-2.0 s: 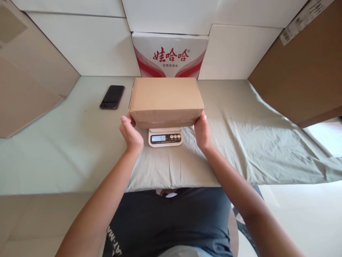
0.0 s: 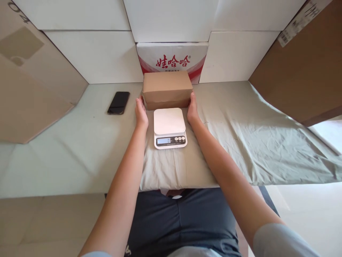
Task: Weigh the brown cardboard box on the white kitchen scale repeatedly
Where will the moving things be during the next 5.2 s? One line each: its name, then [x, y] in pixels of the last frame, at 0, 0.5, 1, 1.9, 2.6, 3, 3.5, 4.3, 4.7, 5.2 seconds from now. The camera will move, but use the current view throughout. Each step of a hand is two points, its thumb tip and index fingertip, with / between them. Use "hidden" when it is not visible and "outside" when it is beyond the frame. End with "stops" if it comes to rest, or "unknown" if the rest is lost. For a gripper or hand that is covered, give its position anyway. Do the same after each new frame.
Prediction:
brown cardboard box: [167, 90] [167, 90] [164, 79] [167, 105] stops
left hand: [134, 97]/[142, 93] [139, 96]/[149, 96] [136, 94]/[141, 89] [132, 130]/[142, 117] [132, 130]/[140, 118] [131, 129]/[141, 117] [123, 125]/[136, 116] [130, 123]/[126, 138] [128, 123]/[125, 139] [124, 122]/[122, 139]
right hand: [192, 93]/[180, 91] [192, 91]/[182, 92] [190, 85]/[184, 79] [197, 124]/[192, 108] [198, 122]/[192, 109] [200, 122]/[197, 108] [202, 120]/[200, 107] [202, 118]/[196, 110] [203, 117]/[196, 111] [210, 111]/[212, 128]

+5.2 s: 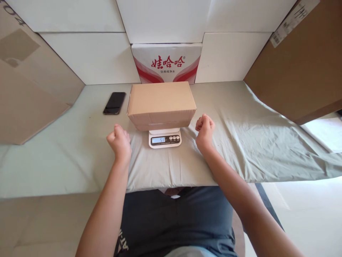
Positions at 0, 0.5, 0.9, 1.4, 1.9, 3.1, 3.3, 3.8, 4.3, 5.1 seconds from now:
brown cardboard box: [162, 106] [162, 106] [162, 106] [163, 94] [162, 88] [163, 90] [163, 91] [162, 91] [161, 80] [163, 103]
left hand: [118, 122]/[116, 138] [113, 120]/[123, 128] [123, 124]/[135, 111] [130, 106]/[139, 100] [132, 91]/[143, 93] [139, 97]/[139, 91] [139, 97]/[140, 92] [141, 95]/[143, 95] [138, 99]/[140, 92] [140, 129]/[138, 121]
right hand: [203, 110]/[205, 126] [205, 109]/[197, 118] [196, 115]/[186, 103] [197, 103]/[189, 92] [184, 89]/[179, 88] [184, 94]/[183, 88] [184, 94]/[185, 88] [182, 94]/[180, 89] [184, 88]/[181, 79] [186, 119]/[184, 104]

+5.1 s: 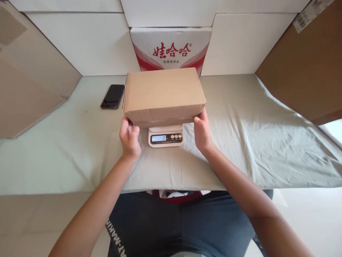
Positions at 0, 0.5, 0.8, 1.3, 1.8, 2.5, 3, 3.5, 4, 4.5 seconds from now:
brown cardboard box: [165, 98] [165, 100] [165, 100] [166, 100] [166, 100] [166, 100] [166, 100] [166, 100] [165, 100] [163, 90]
left hand: [139, 126]/[137, 117] [140, 126]/[138, 115] [140, 125]/[138, 116] [128, 124]/[120, 105] [124, 119]/[123, 107] [127, 119]/[129, 114] [125, 118]/[128, 115] [128, 121]/[137, 107] [130, 119]/[139, 108] [110, 106]/[133, 96]
right hand: [192, 117]/[189, 99] [191, 118]/[189, 101] [190, 119]/[189, 101] [211, 111]/[210, 95] [201, 112]/[199, 100] [200, 112]/[194, 105] [201, 113]/[195, 103] [196, 117]/[193, 99] [194, 117]/[191, 96] [199, 111]/[193, 87]

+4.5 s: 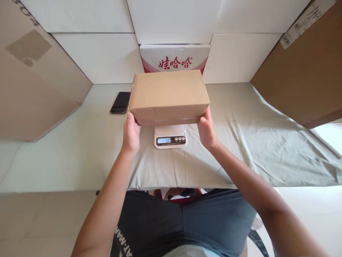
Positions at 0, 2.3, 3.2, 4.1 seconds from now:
brown cardboard box: [169, 98] [168, 83] [172, 105] [172, 107]
left hand: [126, 111]/[143, 102] [135, 92]/[148, 89] [137, 128]/[146, 116] [137, 126]/[146, 115]
right hand: [200, 116]/[195, 95] [192, 89]/[184, 82] [196, 123]/[195, 105] [196, 122]/[195, 106]

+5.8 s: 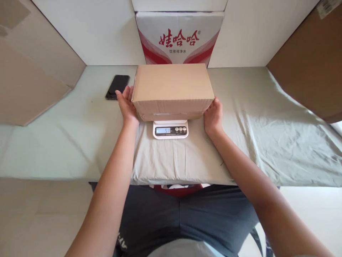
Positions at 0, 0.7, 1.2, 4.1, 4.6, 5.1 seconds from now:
brown cardboard box: [173, 92] [173, 92] [171, 88] [167, 65] [177, 84] [173, 92]
right hand: [215, 98]/[207, 92] [217, 102]/[203, 87] [214, 105]/[197, 92] [200, 75]/[192, 63] [207, 110]/[206, 91] [202, 114]/[201, 95]

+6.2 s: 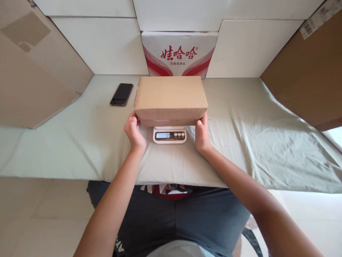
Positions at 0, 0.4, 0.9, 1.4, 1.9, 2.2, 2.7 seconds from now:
left hand: [133, 115]/[138, 111] [129, 116]/[132, 106] [120, 111]/[130, 108] [122, 110]/[131, 111] [123, 110]/[131, 112] [120, 109]/[127, 103] [125, 106]/[133, 99]
right hand: [198, 120]/[196, 104] [201, 119]/[201, 102] [209, 112]/[207, 102] [210, 108]/[204, 103] [210, 106]/[209, 116] [207, 108]/[205, 103] [207, 110]/[204, 98]

